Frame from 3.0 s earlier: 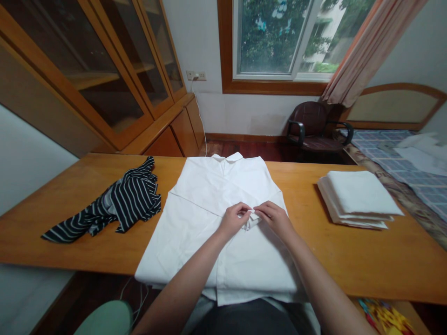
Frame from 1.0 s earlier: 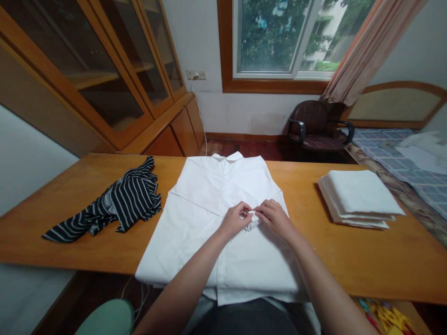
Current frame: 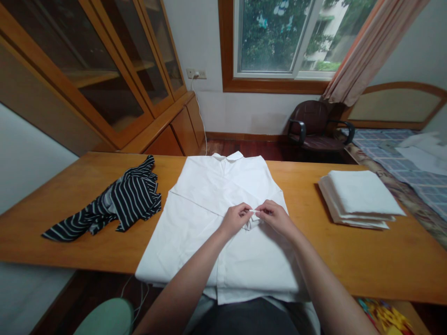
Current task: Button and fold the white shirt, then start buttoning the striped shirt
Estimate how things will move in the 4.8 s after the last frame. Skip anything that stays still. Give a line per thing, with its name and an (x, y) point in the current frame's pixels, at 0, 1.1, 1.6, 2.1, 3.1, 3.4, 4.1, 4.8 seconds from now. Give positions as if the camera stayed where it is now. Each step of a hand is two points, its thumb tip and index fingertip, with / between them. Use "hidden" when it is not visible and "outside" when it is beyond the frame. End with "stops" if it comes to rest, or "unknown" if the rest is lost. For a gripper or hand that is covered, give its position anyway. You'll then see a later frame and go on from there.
right hand: (257, 212)/(256, 214) (259, 212)/(258, 216) (258, 211)/(256, 212) (255, 213)/(253, 215) (260, 212)/(256, 210) (261, 212)/(258, 211) (261, 215)/(261, 208) (264, 205)/(263, 203)

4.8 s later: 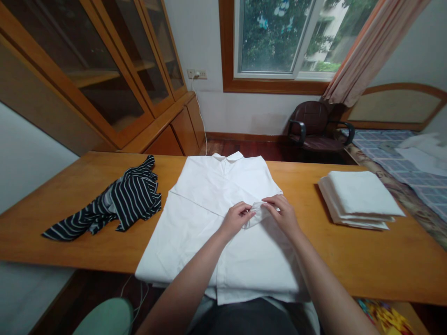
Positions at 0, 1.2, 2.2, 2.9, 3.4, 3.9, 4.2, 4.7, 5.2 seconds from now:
left hand: (255, 212)/(254, 213) (249, 206)/(250, 210) (252, 216)/(255, 222) (190, 218)/(193, 213) (181, 239)/(181, 229) (181, 237)/(177, 233) (181, 231)/(180, 229) (171, 198)/(173, 188) (166, 191)/(169, 184)
right hand: (264, 205)/(263, 204) (269, 207)/(266, 208) (265, 213)/(266, 205) (270, 215)/(268, 211) (271, 214)/(270, 211) (273, 221)/(274, 220) (271, 223)/(268, 216) (269, 215)/(265, 206) (264, 208)/(261, 200)

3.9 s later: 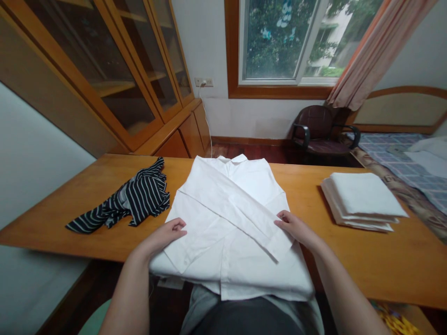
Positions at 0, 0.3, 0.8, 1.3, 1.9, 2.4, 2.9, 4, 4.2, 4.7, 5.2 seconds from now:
white shirt: (228, 223) (228, 222) (227, 223) (226, 220) (226, 219) (227, 217) (228, 216) (229, 217) (234, 217) (237, 222) (239, 219)
left hand: (188, 232)/(185, 229) (189, 227)/(187, 225) (179, 196)/(181, 187) (174, 190)/(177, 184) (213, 172)/(210, 166) (201, 165)/(198, 159) (194, 163)/(192, 158) (213, 174)/(212, 167) (212, 178)/(207, 171) (206, 191)/(197, 183) (203, 188)/(193, 181)
right hand: (275, 220)/(277, 220) (274, 222)/(271, 216) (271, 214)/(268, 206) (267, 207)/(264, 200) (265, 208)/(261, 203) (269, 213)/(266, 207) (268, 213)/(264, 206) (254, 223)/(254, 208) (262, 217)/(261, 203) (268, 215)/(270, 202) (266, 215)/(271, 201)

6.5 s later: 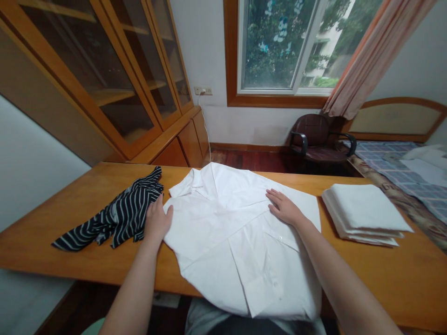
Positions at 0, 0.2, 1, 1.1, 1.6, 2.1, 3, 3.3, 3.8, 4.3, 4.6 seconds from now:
black and white striped shirt: (124, 210) (118, 210) (114, 208) stops
left hand: (171, 205)/(162, 196) (161, 205)/(151, 197) (218, 201)/(218, 191) (217, 202)/(217, 192) (214, 209)/(211, 198) (227, 196)/(226, 186) stops
right hand: (270, 206)/(265, 195) (271, 206)/(266, 195) (265, 205)/(266, 194) (263, 211)/(266, 199) (272, 206)/(277, 196) (250, 191)/(252, 183) (252, 199)/(256, 189) (259, 209)/(264, 197) (291, 209)/(295, 200) (264, 207)/(268, 196) (257, 216)/(260, 203)

